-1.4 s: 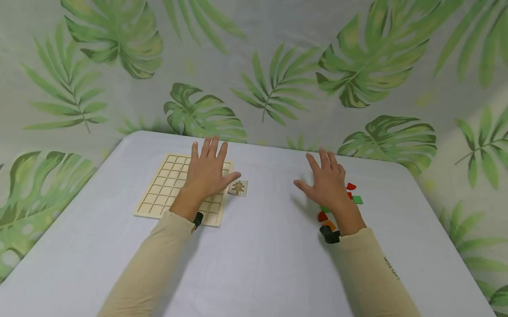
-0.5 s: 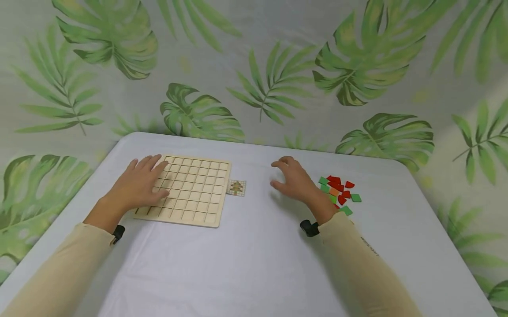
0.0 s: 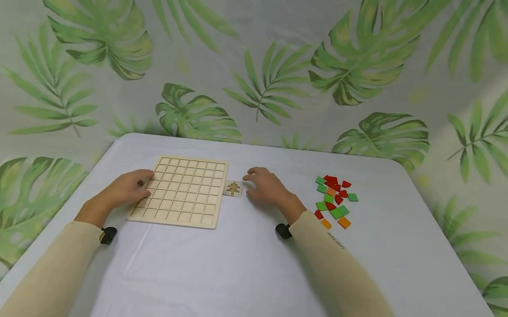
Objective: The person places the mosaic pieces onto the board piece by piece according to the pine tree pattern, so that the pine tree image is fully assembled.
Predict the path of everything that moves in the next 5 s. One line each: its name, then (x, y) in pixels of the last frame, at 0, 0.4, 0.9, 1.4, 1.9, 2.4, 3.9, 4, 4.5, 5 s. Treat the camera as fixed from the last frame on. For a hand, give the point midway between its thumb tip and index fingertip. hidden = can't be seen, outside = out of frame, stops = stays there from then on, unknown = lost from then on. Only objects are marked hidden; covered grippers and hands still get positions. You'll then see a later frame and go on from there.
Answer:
wooden grid board: (180, 191) (180, 191) (180, 191) (180, 189) (183, 189) (190, 189) (227, 189) (230, 189) (238, 189) (246, 190)
small pine tree pattern card: (233, 188) (233, 187) (232, 188) (233, 187) (240, 187) (245, 187) (277, 189) (279, 189) (286, 190) (293, 190)
left hand: (158, 182) (158, 184) (158, 186) (159, 186) (160, 186) (168, 188) (204, 186) (207, 186) (215, 186) (224, 186)
right hand: (249, 184) (242, 187) (237, 189) (239, 189) (245, 188) (250, 189) (282, 190) (284, 190) (292, 191) (299, 191)

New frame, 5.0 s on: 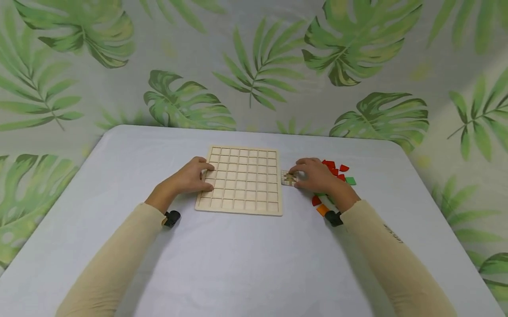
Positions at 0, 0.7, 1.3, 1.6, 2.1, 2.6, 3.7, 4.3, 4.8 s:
right hand: (295, 179) (301, 180) (304, 181) (304, 181) (305, 180) (326, 177) (337, 164) (337, 162) (327, 162)

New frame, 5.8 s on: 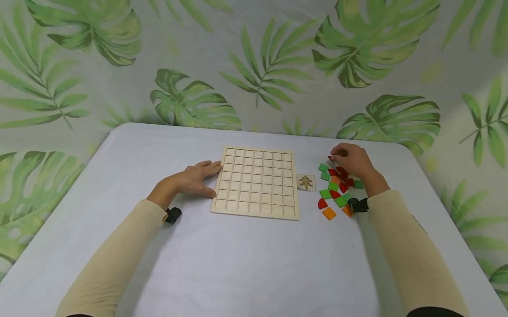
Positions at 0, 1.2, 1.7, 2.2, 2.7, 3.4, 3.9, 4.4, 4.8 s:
red triangle tile: (331, 158) (273, 150) (261, 153) stops
right hand: (334, 156) (277, 149) (266, 152) (261, 152) (262, 154) (262, 156) (264, 155) (267, 155) (321, 149)

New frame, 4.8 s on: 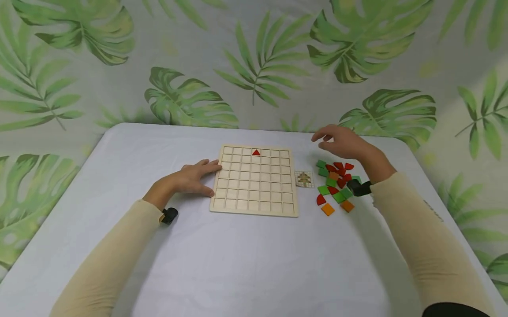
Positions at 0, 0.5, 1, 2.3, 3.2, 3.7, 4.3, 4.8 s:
green square tile: (321, 164) (321, 164) (321, 164) (321, 162) (292, 150) (270, 151) (256, 161) (256, 159)
right hand: (317, 145) (351, 160) (328, 165) (322, 164) (295, 152) (273, 151) (258, 161) (259, 159)

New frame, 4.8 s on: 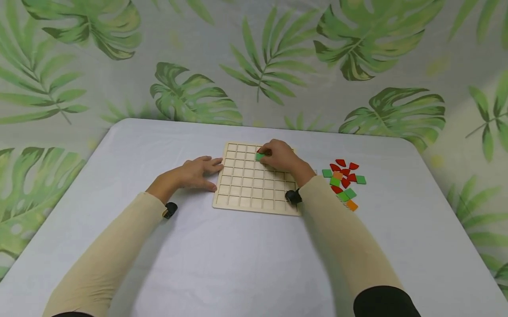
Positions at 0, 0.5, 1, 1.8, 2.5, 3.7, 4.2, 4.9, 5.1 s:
right hand: (262, 157) (262, 157) (262, 157) (263, 155) (277, 146) (348, 163) (338, 164) (337, 168) (334, 167)

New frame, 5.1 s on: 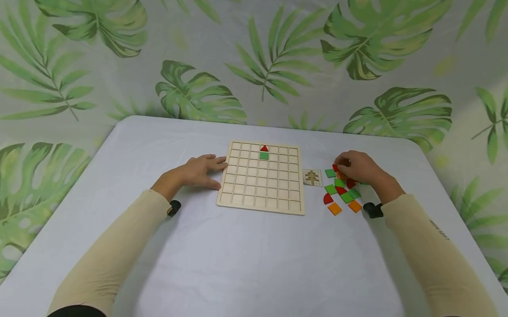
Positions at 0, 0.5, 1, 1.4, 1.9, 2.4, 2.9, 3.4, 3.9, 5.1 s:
red quarter-circle tile: (337, 167) (338, 164) (339, 162) (339, 160) (338, 164) (337, 163) (338, 162) (325, 153) (307, 152) (278, 155)
right hand: (339, 167) (337, 166) (339, 163) (339, 159) (337, 164) (337, 165) (337, 163) (325, 155) (308, 154) (279, 156)

